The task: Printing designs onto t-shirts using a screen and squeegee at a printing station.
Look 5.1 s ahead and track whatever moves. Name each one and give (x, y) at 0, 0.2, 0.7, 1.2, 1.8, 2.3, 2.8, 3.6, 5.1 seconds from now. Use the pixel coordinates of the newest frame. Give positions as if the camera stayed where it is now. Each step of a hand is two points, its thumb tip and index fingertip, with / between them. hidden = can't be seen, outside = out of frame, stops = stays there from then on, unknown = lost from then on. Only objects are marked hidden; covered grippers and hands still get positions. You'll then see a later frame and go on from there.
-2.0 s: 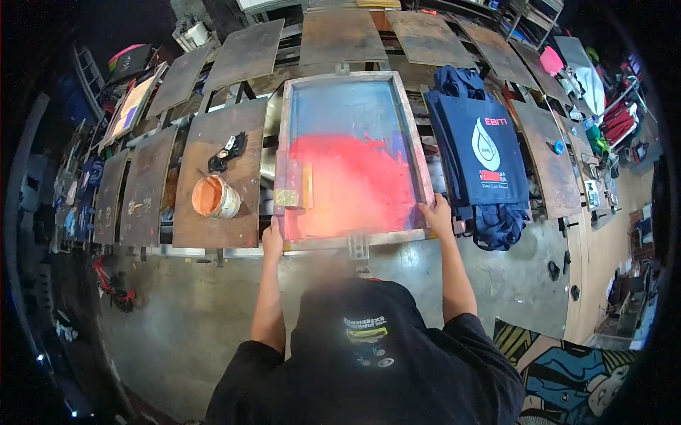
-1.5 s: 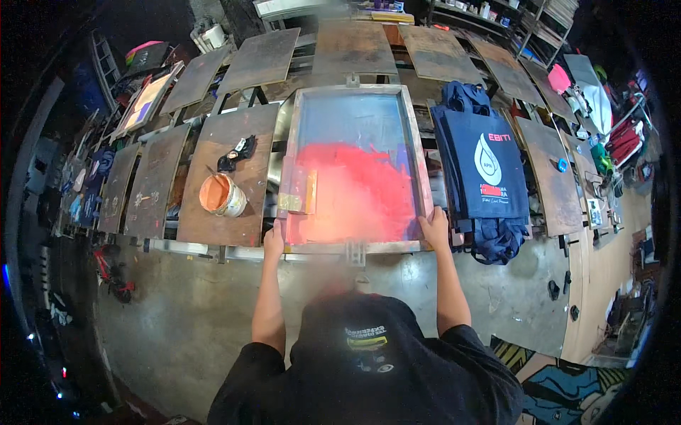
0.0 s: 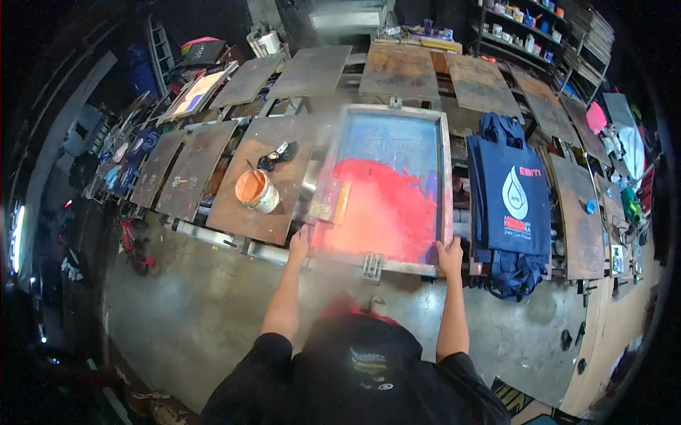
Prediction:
long ink spatula with dark handle: (254, 171) (254, 171) (254, 171) (261, 180) (259, 184) (254, 181) (261, 184) (255, 179) (362, 219)
left hand: (304, 225)/(307, 232) (313, 229)/(312, 236) (281, 230)/(282, 227) (251, 222)/(250, 218) (244, 217)/(243, 216) (249, 218)/(250, 223) (250, 220)/(249, 219) (251, 222)/(253, 221) (293, 236)/(291, 231)
right hand: (438, 243)/(450, 241) (441, 245)/(453, 244) (354, 182)/(361, 170) (261, 168)/(261, 156) (256, 182)/(263, 178) (258, 168)/(267, 167) (261, 175)/(271, 175) (261, 166)/(271, 165) (395, 220)/(387, 233)

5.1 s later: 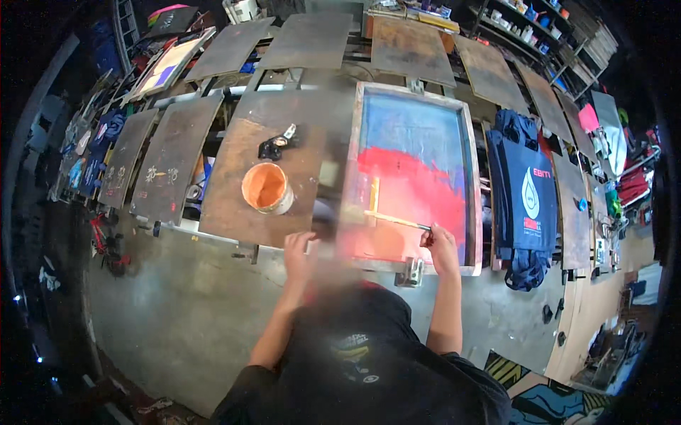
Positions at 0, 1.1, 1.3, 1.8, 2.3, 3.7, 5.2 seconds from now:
long ink spatula with dark handle: (399, 221) (395, 237) (395, 236) (398, 236) (399, 241) (411, 236) (413, 228)
left hand: (316, 242)/(312, 236) (345, 231)/(334, 218) stops
right hand: (435, 223)/(427, 237) (421, 234)/(417, 241) (420, 233)/(416, 240) (424, 233)/(418, 240) (423, 237)/(420, 245) (438, 232)/(432, 242) (444, 230)/(436, 240)

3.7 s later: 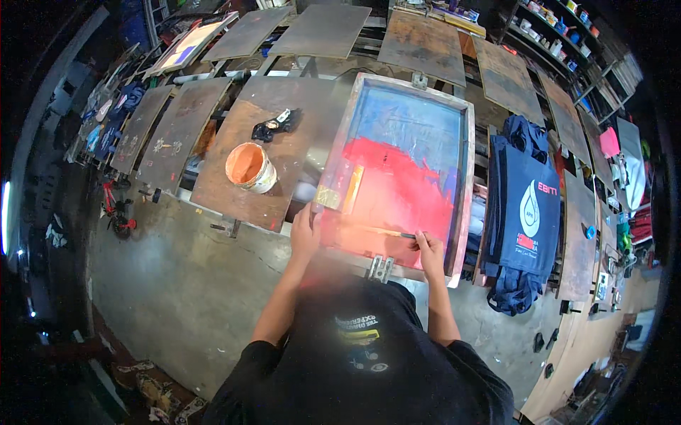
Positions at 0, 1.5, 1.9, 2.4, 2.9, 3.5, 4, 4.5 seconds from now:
wooden squeegee: (342, 189) (342, 189) (342, 189) (342, 189) (336, 174) (377, 179) (378, 221) (346, 225)
long ink spatula with dark handle: (387, 232) (390, 224) (298, 166) (253, 155) (260, 153) stops
left hand: (319, 215)/(309, 203) (320, 220)/(310, 204) (291, 221)/(293, 210) (260, 218)/(265, 207) (274, 234)/(284, 226) (313, 243)/(322, 236) (326, 226)/(330, 215) (326, 224)/(324, 204)
right hand: (418, 232)/(411, 242) (423, 232)/(414, 241) (346, 163)/(338, 176) (256, 149)/(268, 151) (324, 187)/(343, 165) (367, 205)/(385, 200) (393, 240)/(400, 231) (375, 235)/(373, 229)

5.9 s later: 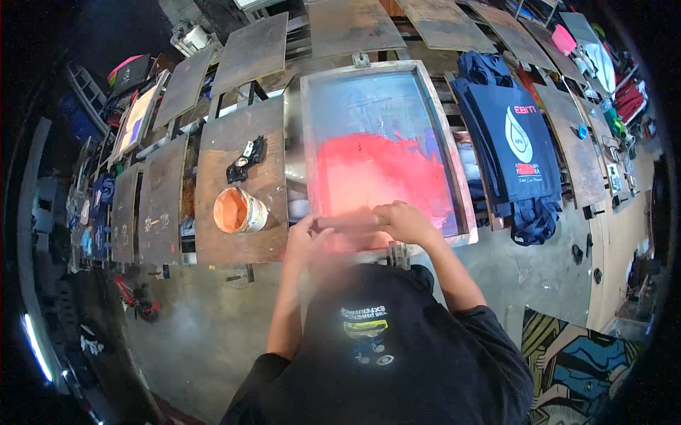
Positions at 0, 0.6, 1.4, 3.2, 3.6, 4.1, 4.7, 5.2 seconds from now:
wooden squeegee: (349, 222) (357, 224) (350, 222) (349, 217) (357, 230) (347, 222) (345, 205) (356, 237)
left hand: (329, 231)/(324, 221) (339, 231)/(332, 222) (332, 229)/(321, 218) (338, 228)/(325, 218) (346, 241)/(334, 230) (333, 236)/(323, 226) (334, 214)/(321, 204) (343, 246)/(333, 236)
right hand: (383, 224)/(379, 217) (385, 226)/(387, 217) (383, 223)/(381, 214) (377, 219)/(377, 214) (383, 219)/(378, 216) (376, 213)/(370, 210) (370, 198)/(369, 195) (381, 231)/(380, 224)

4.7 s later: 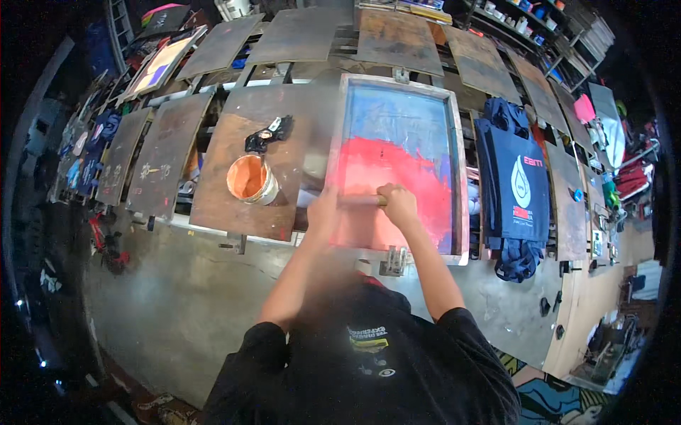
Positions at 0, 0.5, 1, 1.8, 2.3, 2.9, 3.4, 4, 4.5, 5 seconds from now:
wooden squeegee: (360, 201) (364, 233) (364, 209) (363, 229) (364, 209) (367, 214) (362, 218) (369, 203) (353, 215) (362, 210)
left hand: (344, 207)/(335, 194) (347, 239)/(340, 227) (347, 212)/(340, 199) (347, 241)/(340, 222) (349, 213)/(343, 196) (352, 219)/(348, 199) (348, 229)/(342, 210) (355, 202)/(357, 183) (343, 226)/(333, 206) (343, 208)/(345, 193)
right hand: (383, 201)/(382, 198) (386, 234)/(386, 227) (383, 213)/(387, 209) (382, 238)/(386, 231) (378, 221)/(389, 211) (382, 228)/(389, 222) (379, 227)/(388, 213) (379, 221)/(392, 214) (374, 231)/(379, 217) (382, 225)/(387, 221)

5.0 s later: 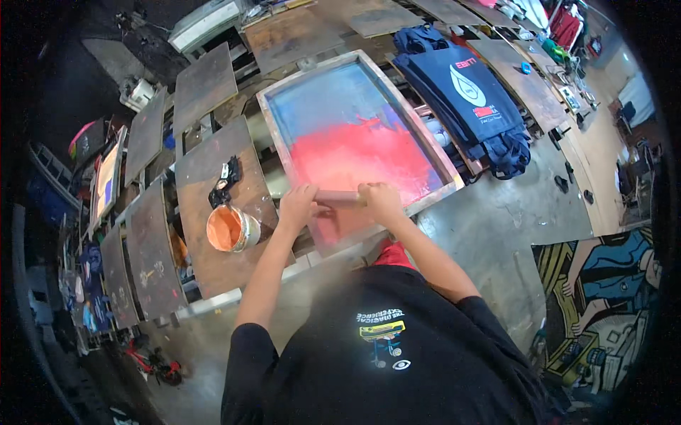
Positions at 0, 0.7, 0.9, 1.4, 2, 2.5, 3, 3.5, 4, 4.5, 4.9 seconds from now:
wooden squeegee: (338, 199) (346, 199) (343, 204) (344, 215) (334, 210) (343, 217) (351, 216) (348, 205) (355, 173) (387, 171) (369, 164)
left hand: (321, 207)/(314, 193) (327, 209)/(319, 195) (325, 215)/(321, 198) (341, 230)/(321, 221) (335, 221)/(314, 215) (342, 232)/(326, 235) (354, 227)/(339, 229) (349, 219)/(331, 216) (343, 182)/(334, 164) (370, 171)/(380, 148) (356, 169)/(358, 143)
right hand: (364, 200)/(367, 194) (370, 206)/(372, 197) (369, 204)/(371, 198) (370, 215)/(369, 200) (357, 198)/(350, 190) (357, 196)/(350, 192) (362, 198)/(354, 192) (363, 188)/(357, 183) (375, 180)/(378, 172) (390, 193)/(404, 181) (376, 180)/(391, 171)

